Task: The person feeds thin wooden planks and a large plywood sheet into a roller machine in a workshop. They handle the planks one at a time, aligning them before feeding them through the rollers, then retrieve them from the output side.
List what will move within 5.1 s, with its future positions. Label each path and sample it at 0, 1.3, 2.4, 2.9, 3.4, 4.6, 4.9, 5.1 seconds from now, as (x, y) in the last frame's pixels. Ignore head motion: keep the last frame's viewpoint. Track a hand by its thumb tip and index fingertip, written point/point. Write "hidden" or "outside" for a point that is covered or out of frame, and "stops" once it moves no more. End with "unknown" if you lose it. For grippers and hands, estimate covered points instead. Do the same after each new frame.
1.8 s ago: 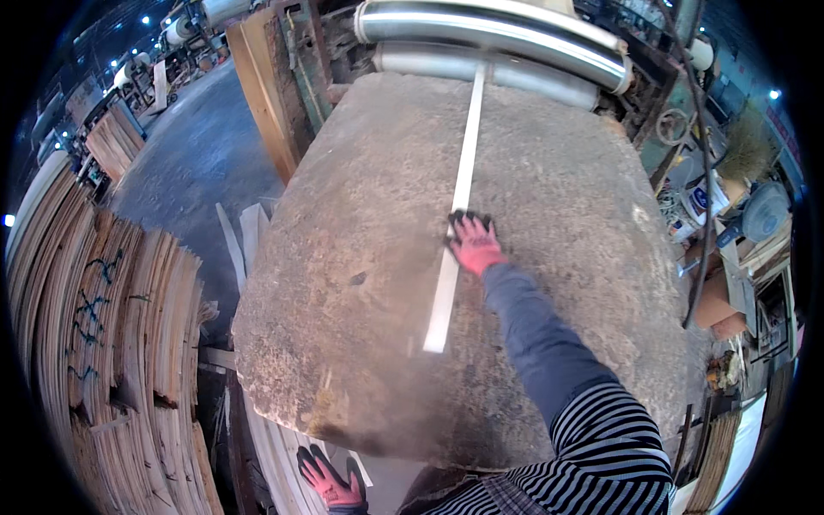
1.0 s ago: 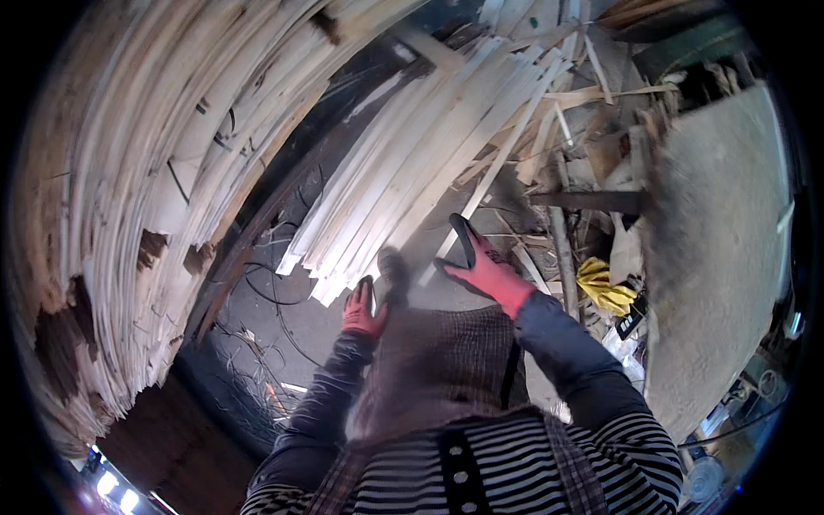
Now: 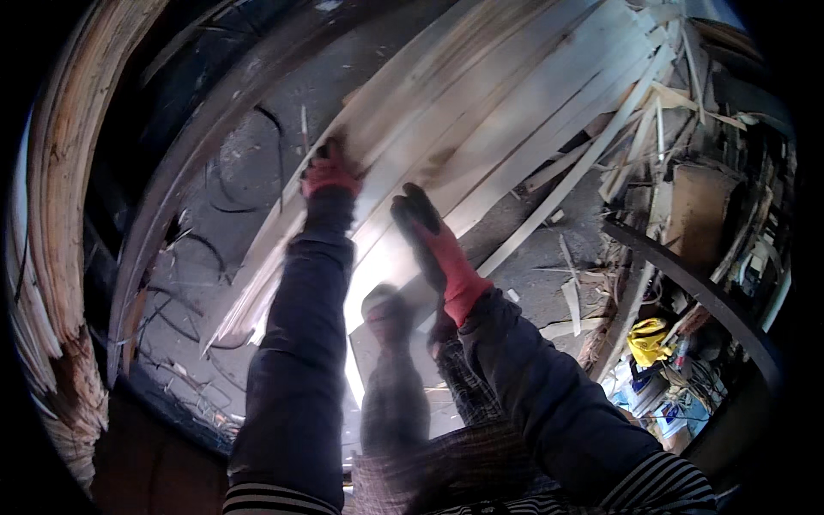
bundle of thin pale planks: (386, 116) (398, 340) hidden (758, 420) hidden hidden hidden hidden
thin pale plank: hidden hidden hidden hidden hidden (767, 396) (751, 413) (736, 429)
left hand: (359, 171)/(333, 138) (334, 462)/(331, 439) unknown
right hand: (408, 216)/(416, 188) (350, 417)/(358, 396) unknown

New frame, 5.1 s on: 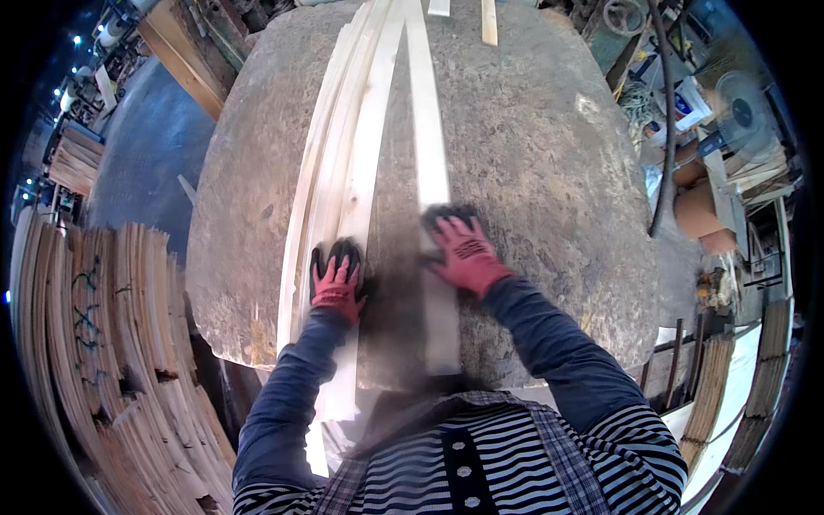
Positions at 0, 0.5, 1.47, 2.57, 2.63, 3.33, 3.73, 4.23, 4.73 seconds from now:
bundle of thin pale planks: (322, 193) (322, 193) (326, 196) (332, 140) (332, 140) (332, 140) (332, 140) (321, 176) (311, 253)
thin pale plank: (433, 180) (490, 159) (495, 28) hidden hidden hidden hidden hidden hidden
thin pale plank: (358, 193) (422, 159) (427, 39) hidden hidden hidden hidden hidden hidden
thin tan plank: hidden (351, 168) (389, 175) (502, 143) (505, 146) (481, 143) (495, 66) (476, 20) hidden
pale plank with reddish knot: hidden hidden (350, 189) (413, 113) (415, 115) (396, 141) (420, 63) (406, 20) hidden
thin whitish plank: hidden hidden hidden (341, 140) (341, 140) (341, 140) (341, 140) (341, 140) (422, 203)
left hand: (366, 298)/(357, 261) (422, 294)/(410, 258) (389, 300)/(371, 264) (417, 210)/(405, 179) (415, 209)/(405, 178) (406, 272)/(393, 240) (423, 181)/(408, 151) (327, 304)/(301, 273) (386, 319)/(369, 284)
right hand: (432, 263)/(437, 227) (477, 292)/(495, 259) (348, 253)/(356, 218) (434, 265)/(447, 225) (431, 265)/(446, 224) (457, 248)/(476, 206) (463, 164)/(482, 136) (360, 255)/(362, 206) (421, 277)/(426, 241)

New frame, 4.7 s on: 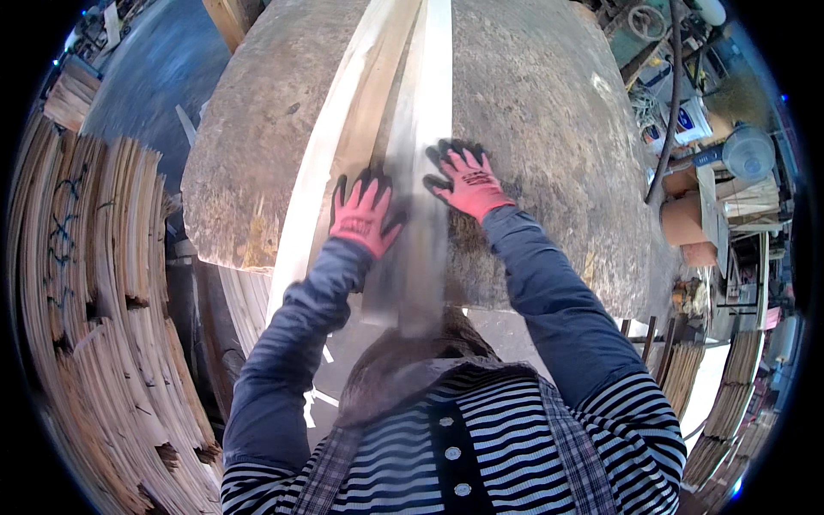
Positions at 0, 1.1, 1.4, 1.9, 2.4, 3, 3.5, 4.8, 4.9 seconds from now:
bundle of thin pale planks: (332, 148) (332, 148) (355, 87) (333, 113) stops
thin whitish plank: (434, 135) (541, 22) (538, 0) hidden hidden hidden hidden hidden hidden
gray-streaked pale plank: (398, 154) outside outside hidden hidden hidden hidden hidden hidden
thin tan plank: (360, 135) (360, 135) (360, 135) (409, 145) (499, 132) (540, 12) outside hidden hidden
thin pale knotted plank: hidden hidden hidden (359, 151) (397, 120) outside outside hidden hidden
thin pale knotted plank: hidden hidden hidden hidden (329, 110) (329, 110) (413, 114) (541, 24) (539, 25)
thin pale plank: hidden hidden hidden hidden hidden hidden (381, 117) (456, 70) (456, 70)
left hand: (398, 225)/(386, 187) (447, 68)/(438, 39) (348, 192)/(328, 156) (378, 236)/(368, 198) (404, 255)/(397, 215) (433, 81)/(424, 53) (383, 192)/(383, 162) (430, 224)/(415, 182) (405, 255)/(389, 213)
right hand: (437, 189)/(444, 158) (516, 56)/(534, 42) (471, 146)/(484, 113) (404, 253)/(420, 216) (470, 268)/(494, 237) (503, 71)/(525, 59) (385, 204)/(400, 169) (499, 94)/(518, 77) (454, 138)/(464, 106)

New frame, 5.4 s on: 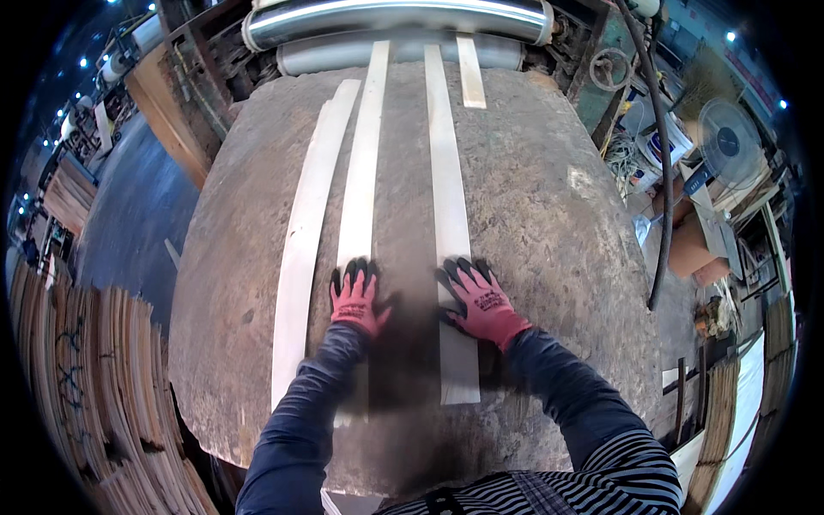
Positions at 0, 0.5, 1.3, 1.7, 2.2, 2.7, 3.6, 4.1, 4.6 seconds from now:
bundle of thin pale planks: (301, 245) (305, 215) (313, 314) (303, 279) (303, 279) (313, 257) (312, 338) (316, 274) (315, 237)
thin pale plank: (449, 206) (457, 122) hidden hidden hidden hidden hidden hidden hidden
thin pale plank: (358, 206) (354, 131) hidden hidden hidden hidden hidden hidden hidden
thin pale plank: hidden hidden (332, 462) (438, 336) (486, 150) (466, 87) hidden hidden hidden
pale plank with knothole: hidden hidden (296, 350) (345, 302) (351, 243) (396, 241) hidden hidden hidden
thin pale plank: hidden hidden hidden hidden hidden hidden (351, 352) (427, 262) (442, 224)
left hand: (389, 311)/(373, 275) (342, 251)/(320, 216) (327, 453)/(298, 430) (377, 419)/(352, 389) (377, 390)/(353, 356) (334, 325)/(308, 294) (327, 482)/(296, 461) (319, 425)/(292, 400) (314, 357)/(288, 320)
right hand: (448, 314)/(450, 274) (437, 207)/(452, 168) (393, 462)/(396, 431) (453, 409)/(475, 372) (473, 206)/(494, 183) (384, 385)/(394, 342) (370, 447)/(360, 413) (419, 407)/(433, 367) (444, 348)/(459, 312)

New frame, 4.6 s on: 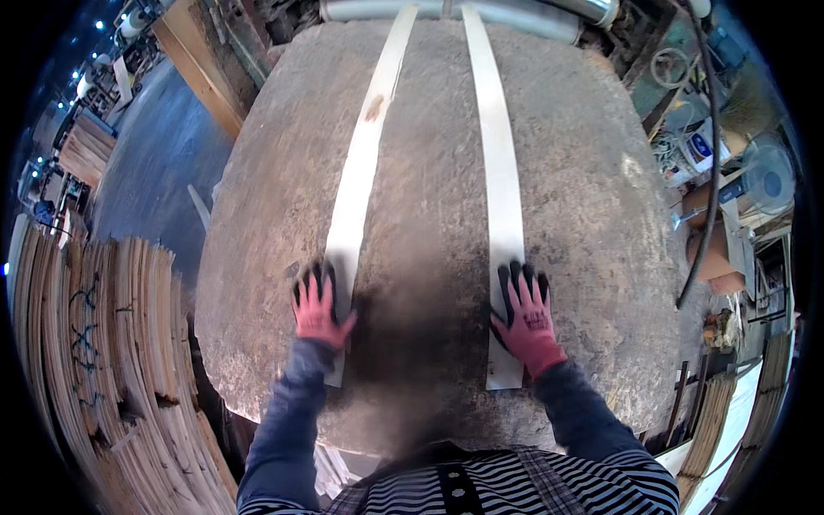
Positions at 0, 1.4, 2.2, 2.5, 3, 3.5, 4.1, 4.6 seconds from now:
bundle of thin pale planks: hidden (229, 459) (288, 410) (293, 404) (275, 433) (269, 448) (242, 258) (356, 226)
left hand: (356, 315)/(332, 275) (303, 505)/(292, 502) (302, 429)/(289, 430) (303, 427)/(293, 428) (291, 463)/(291, 460) (321, 513)/(321, 504) outside/(278, 494) (365, 393)/(334, 358)
right hand: (493, 313)/(511, 278) (290, 460)/(276, 432) (325, 467)/(318, 453) (326, 467)/(318, 454) (328, 456)/(330, 449) (293, 501)/(289, 483) outside/(268, 469) (437, 409)/(462, 364)

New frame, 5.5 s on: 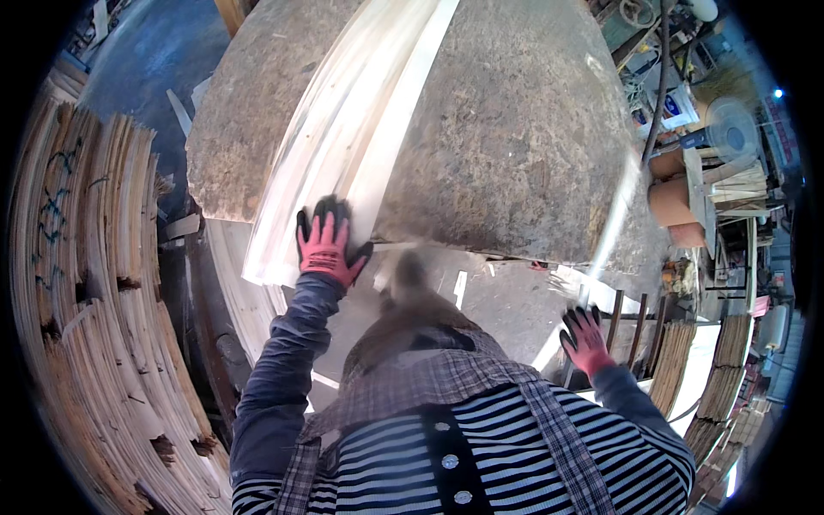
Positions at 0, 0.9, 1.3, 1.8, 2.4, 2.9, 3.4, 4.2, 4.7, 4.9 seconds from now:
bundle of thin pale planks: (341, 135) (344, 84) (344, 84) (344, 84) (344, 84) (344, 84) (353, 72) (318, 60) stops
narrow pale wood strip: hidden (531, 94) (549, 60) (555, 13) (555, 13) hidden hidden hidden hidden hidden
narrow pale wood strip: hidden (515, 113) (519, 87) (529, 61) (536, 8) (536, 8) hidden hidden hidden hidden
narrow pale wood strip: hidden (510, 74) (497, 22) (503, 8) (506, 7) (526, 29) (520, 6) outside hidden hidden
narrow tan wood strip: hidden hidden hidden hidden hidden hidden hidden (493, 82) (524, 122) (527, 102)
left hand: (366, 257)/(346, 217) (460, 226)/(460, 188) (422, 175)/(417, 142) (436, 157)/(429, 128) (446, 168)/(433, 133) (459, 206)/(449, 165) (364, 219)/(343, 185) (437, 186)/(432, 162) (398, 227)/(370, 193) (397, 232)/(383, 194)
right hand: (559, 334)/(561, 312) (511, 201)/(526, 179) (531, 144)/(543, 129) (511, 131)/(520, 109) (485, 95)/(491, 71) (497, 106)/(502, 89) (484, 68)/(495, 54) (460, 172)/(466, 137) (489, 237)/(506, 203) (504, 200)/(517, 173)

